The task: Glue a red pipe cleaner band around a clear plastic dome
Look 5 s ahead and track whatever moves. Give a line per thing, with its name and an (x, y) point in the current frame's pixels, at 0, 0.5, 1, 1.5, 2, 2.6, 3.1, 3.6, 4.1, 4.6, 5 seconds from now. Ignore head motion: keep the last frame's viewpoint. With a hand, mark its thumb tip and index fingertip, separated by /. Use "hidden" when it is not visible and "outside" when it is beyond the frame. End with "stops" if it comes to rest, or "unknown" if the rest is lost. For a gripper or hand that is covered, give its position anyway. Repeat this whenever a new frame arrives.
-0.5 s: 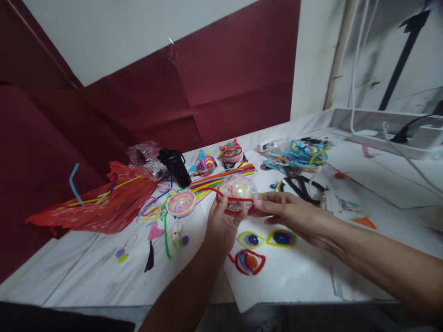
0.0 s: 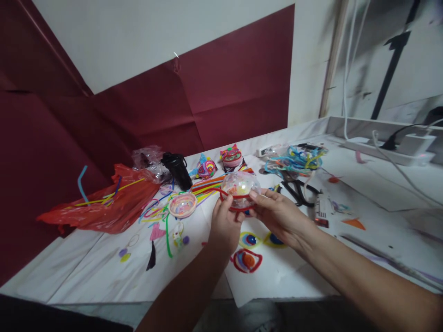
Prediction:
clear plastic dome with red pipe cleaner band: (240, 190) (249, 185) (253, 184) (248, 187) (243, 191) (242, 190) (242, 191) stops

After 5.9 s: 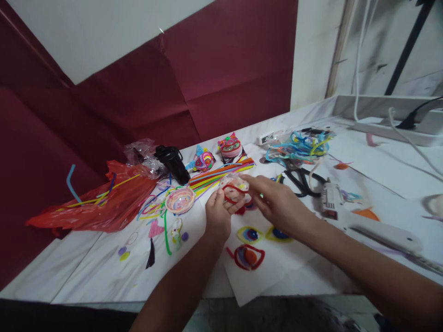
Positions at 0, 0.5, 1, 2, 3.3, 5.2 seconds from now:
clear plastic dome with red pipe cleaner band: (234, 188) (231, 184) (231, 181) (230, 189) (235, 187) (232, 173)
left hand: (223, 188)/(227, 190) (215, 189)/(217, 186) (219, 187)/(217, 187) (222, 188)/(226, 186) (220, 191)/(223, 190) (216, 184)/(220, 183)
right hand: (253, 194)/(238, 179) (248, 189)/(246, 190) (242, 183)/(243, 184) (232, 190)/(228, 188) (243, 183)/(243, 186) unknown

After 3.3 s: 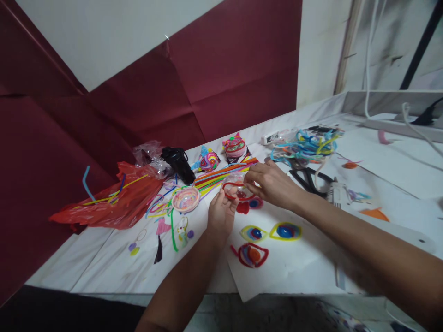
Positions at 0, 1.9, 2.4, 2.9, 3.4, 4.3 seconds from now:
clear plastic dome with red pipe cleaner band: (239, 186) (236, 172) (241, 173) (245, 178) (244, 185) (231, 175)
left hand: (224, 190)/(227, 189) (220, 184)/(224, 182) (226, 185)/(231, 185) (228, 187)/(232, 187) (226, 194)/(229, 193) (218, 179)/(216, 180)

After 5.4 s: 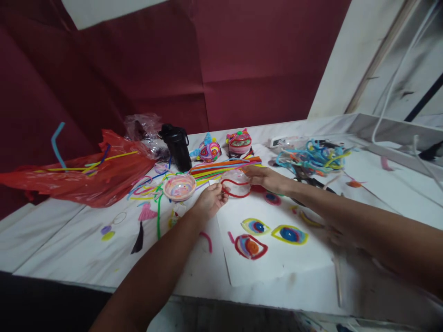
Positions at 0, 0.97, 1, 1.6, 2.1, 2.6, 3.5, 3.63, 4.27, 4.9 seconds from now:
left hand: (223, 186)/(224, 187) (222, 196)/(226, 187) (222, 194)/(228, 187) (238, 192)/(240, 198) (237, 193)/(239, 197) (237, 192)/(238, 197) (232, 190)/(230, 192) (230, 190)/(229, 192) (226, 190)/(225, 192) (223, 191)/(223, 192)
right hand: (249, 180)/(239, 171) (244, 190)/(233, 180) (244, 190)/(233, 180) (244, 188)/(233, 180) (250, 183)/(245, 187) (242, 187)/(241, 187) stops

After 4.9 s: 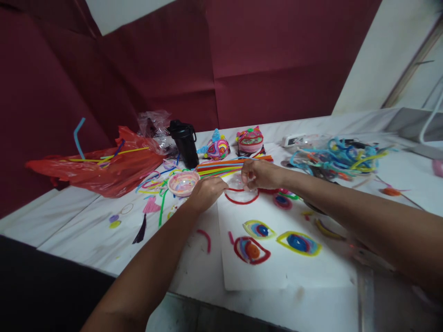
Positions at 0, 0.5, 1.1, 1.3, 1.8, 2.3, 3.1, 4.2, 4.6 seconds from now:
right hand: (248, 188)/(247, 185) (247, 188)/(246, 185) (247, 188)/(247, 185) (247, 188)/(247, 185) (247, 188)/(247, 185) (248, 188)/(247, 185) (248, 187)/(246, 186) (250, 185)/(245, 185) (247, 186)/(238, 178)

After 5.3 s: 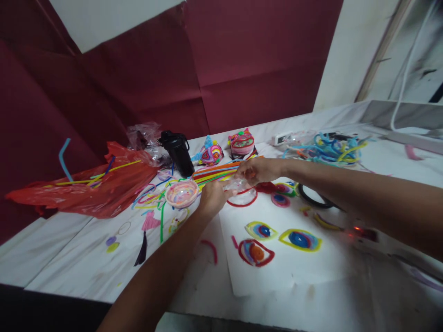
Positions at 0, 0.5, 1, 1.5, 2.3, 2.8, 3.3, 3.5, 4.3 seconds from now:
left hand: (234, 191)/(230, 182) (236, 189)/(230, 181) (237, 188)/(230, 182) (238, 190)/(230, 182) (235, 190)/(230, 191) (228, 190)/(227, 194) stops
right hand: (248, 186)/(238, 182) (261, 184)/(253, 182) (346, 203)/(329, 201) (245, 187)/(247, 182) (242, 183)/(243, 178) (243, 186)/(244, 180) (244, 186)/(246, 181) (244, 186)/(246, 182) (244, 189)/(253, 190)

